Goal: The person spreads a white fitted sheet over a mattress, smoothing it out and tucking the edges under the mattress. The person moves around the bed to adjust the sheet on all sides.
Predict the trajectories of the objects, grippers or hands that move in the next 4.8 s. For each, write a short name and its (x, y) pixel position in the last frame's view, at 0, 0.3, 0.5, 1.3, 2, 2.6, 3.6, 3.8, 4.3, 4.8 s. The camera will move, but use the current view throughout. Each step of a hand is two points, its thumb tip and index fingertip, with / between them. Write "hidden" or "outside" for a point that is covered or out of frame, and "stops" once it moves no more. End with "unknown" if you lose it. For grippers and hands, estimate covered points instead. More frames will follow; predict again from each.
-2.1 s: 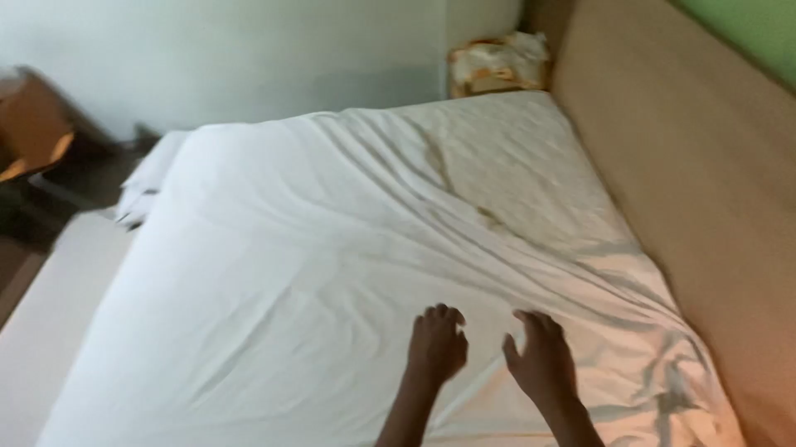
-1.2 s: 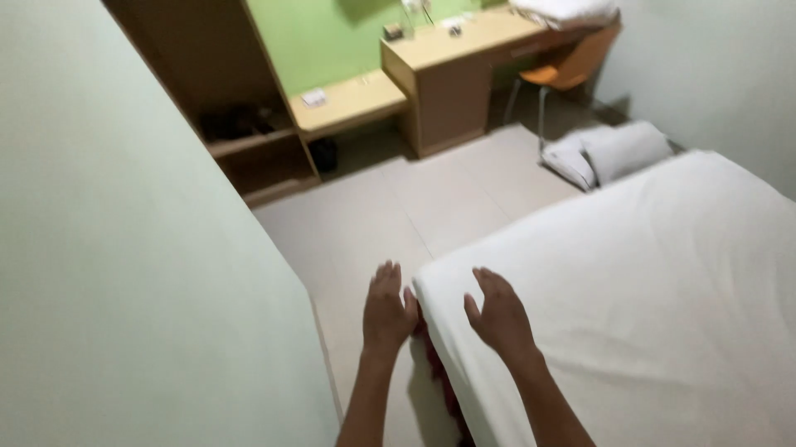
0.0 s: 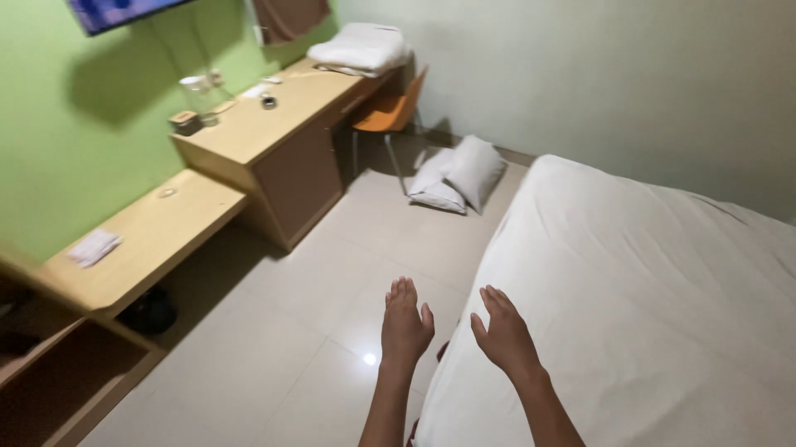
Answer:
left hand: (423, 307)/(406, 281) (424, 290)/(412, 264) (424, 282)/(414, 257) (443, 228)/(446, 209) (452, 148)/(454, 135) (492, 103)/(493, 97) (582, 65)/(587, 64) (609, 65)/(615, 64) (664, 84)/(676, 83) (694, 88)/(711, 91)
right hand: (475, 316)/(485, 290) (481, 300)/(501, 277) (476, 299)/(497, 277) (483, 251)/(510, 242) (480, 158)/(499, 151) (515, 115)/(530, 109) (606, 87)/(623, 85) (630, 81)/(650, 81) (676, 81)/(697, 81) (686, 88)/(704, 91)

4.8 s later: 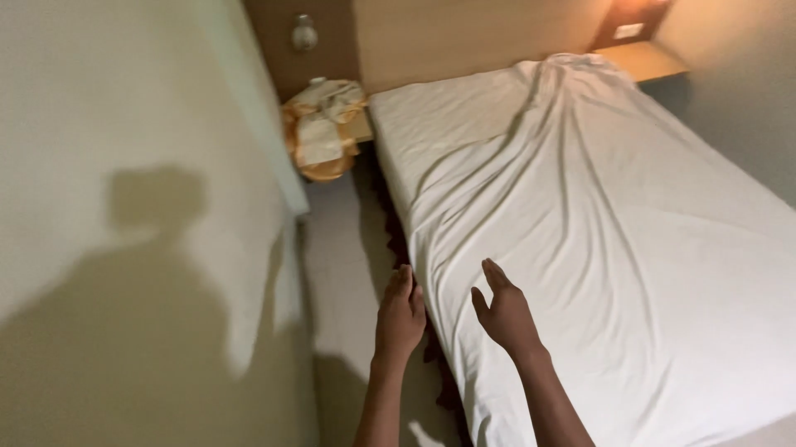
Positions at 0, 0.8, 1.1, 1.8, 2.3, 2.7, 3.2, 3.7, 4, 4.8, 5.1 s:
white fitted sheet: (609, 248) (609, 248) (609, 248) (609, 248) (609, 248) (609, 248) (609, 248) (588, 214) (583, 231) (535, 267) (541, 250)
left hand: (417, 289)/(407, 266) (421, 174)/(418, 159) (410, 144)/(410, 130) (407, 95)/(408, 84) (432, 96)/(440, 90) (435, 108)/(446, 104) (472, 156)/(481, 148) (517, 172)/(521, 157) (516, 171)/(521, 155) (470, 193)/(478, 186) (463, 192)/(471, 183)
right hand: (475, 289)/(485, 260) (462, 180)/(477, 163) (449, 155)/(468, 143) (449, 103)/(465, 94) (454, 120)/(474, 115) (443, 126)/(462, 126) (475, 171)/(490, 170) (519, 173)/(528, 170) (514, 173)/(521, 172) (482, 201)/(490, 202) (471, 198)/(482, 199)

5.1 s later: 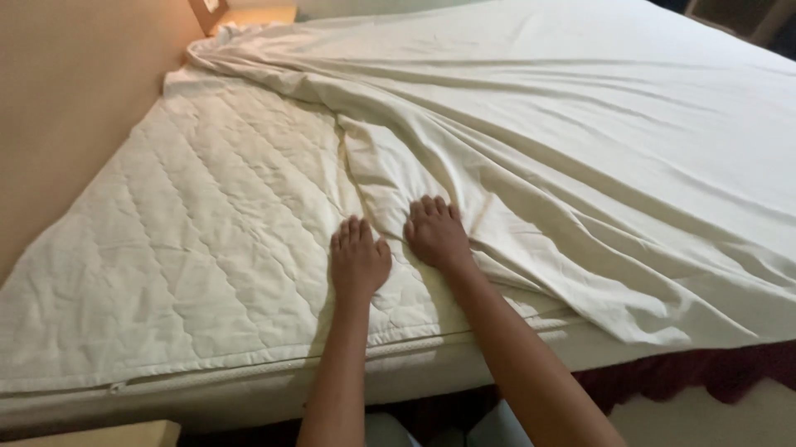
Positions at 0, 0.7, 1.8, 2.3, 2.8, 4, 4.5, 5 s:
white fitted sheet: (547, 143) (523, 152) (516, 135) (529, 157) (550, 139) (552, 152) (536, 142) (516, 152)
left hand: (381, 240)/(361, 219) (353, 177)/(348, 196) (333, 233)/(317, 216) (307, 260)/(270, 230) (381, 232)/(384, 215) (362, 284)/(364, 283) (322, 227)/(301, 217) (280, 251)/(272, 258)
right hand: (410, 223)/(417, 203) (422, 168)/(433, 183) (357, 262)/(361, 246) (339, 276)/(344, 240) (462, 232)/(457, 212) (446, 287)/(437, 264) (370, 279)/(366, 252) (344, 304)/(327, 284)

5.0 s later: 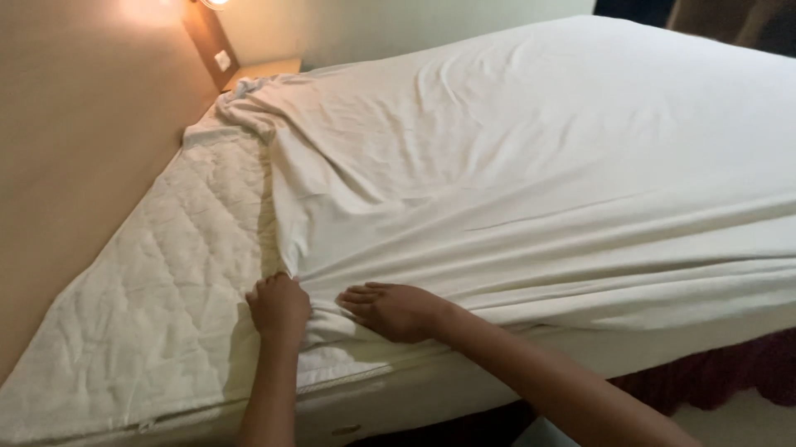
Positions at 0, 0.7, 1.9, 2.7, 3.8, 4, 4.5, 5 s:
white fitted sheet: (510, 168) (532, 167) (498, 196) (512, 201) (392, 195) (348, 167) (381, 141) (385, 165)
left hand: (296, 281)/(289, 288) (412, 337)/(420, 311) (318, 277)/(287, 269) (313, 271)/(271, 256) (302, 245)/(280, 244) (300, 254)/(276, 252) (285, 266)/(270, 263) (288, 259)/(266, 262)
right hand: (360, 325)/(343, 308) (457, 346)/(433, 305) (377, 286)/(371, 265) (406, 267)/(409, 244) (330, 221)/(329, 211) (312, 226)/(315, 214) (295, 251)/(295, 244) (290, 253)/(280, 239)

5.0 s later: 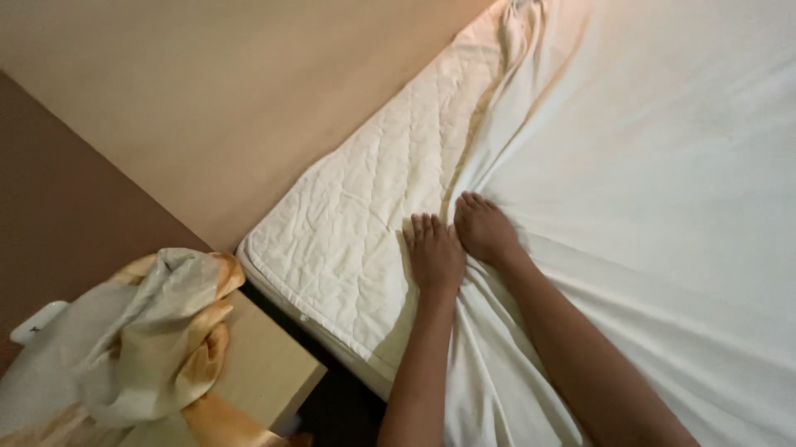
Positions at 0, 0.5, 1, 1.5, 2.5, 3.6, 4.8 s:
white fitted sheet: (634, 186) (659, 181) (673, 193) outside outside outside outside
left hand: (452, 226)/(434, 213) (450, 266)/(424, 245) (439, 255)/(429, 247) (700, 247)/(650, 216) (672, 273)/(647, 238) (624, 247)/(607, 223) (545, 251)/(538, 243)
right hand: (459, 219)/(460, 198) (466, 254)/(478, 221) (474, 233)/(476, 210) (689, 223)/(684, 213) (717, 241)/(728, 204) (620, 286)/(658, 256) (545, 283)/(566, 257)

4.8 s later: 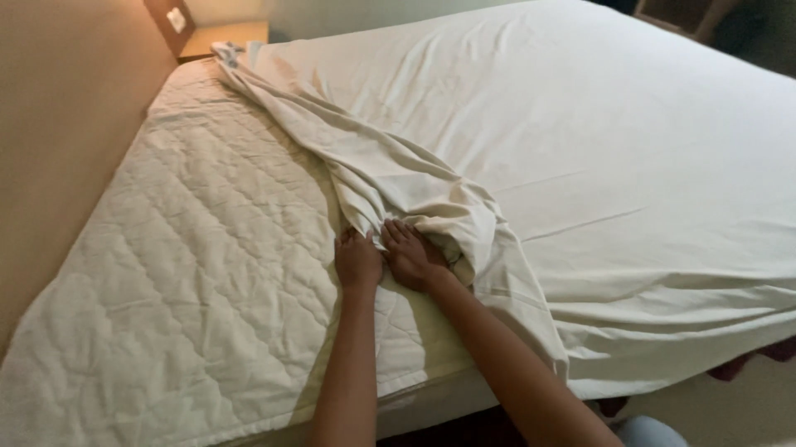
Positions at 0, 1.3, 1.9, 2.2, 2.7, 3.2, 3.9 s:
white fitted sheet: (547, 168) (374, 229) (353, 212) (377, 203) (455, 192) (491, 184) (475, 203)
left hand: (369, 231)/(359, 230) (99, 411)/(82, 408) (103, 403)/(92, 401) (107, 386)/(93, 383) (181, 341)/(156, 320) (392, 271)/(371, 251) (425, 341)/(394, 304)
right hand: (382, 252)/(382, 228) (106, 433)/(116, 386) (111, 429)/(114, 379) (152, 407)/(139, 373) (301, 309)/(304, 276) (430, 258)/(433, 234) (435, 341)/(438, 296)

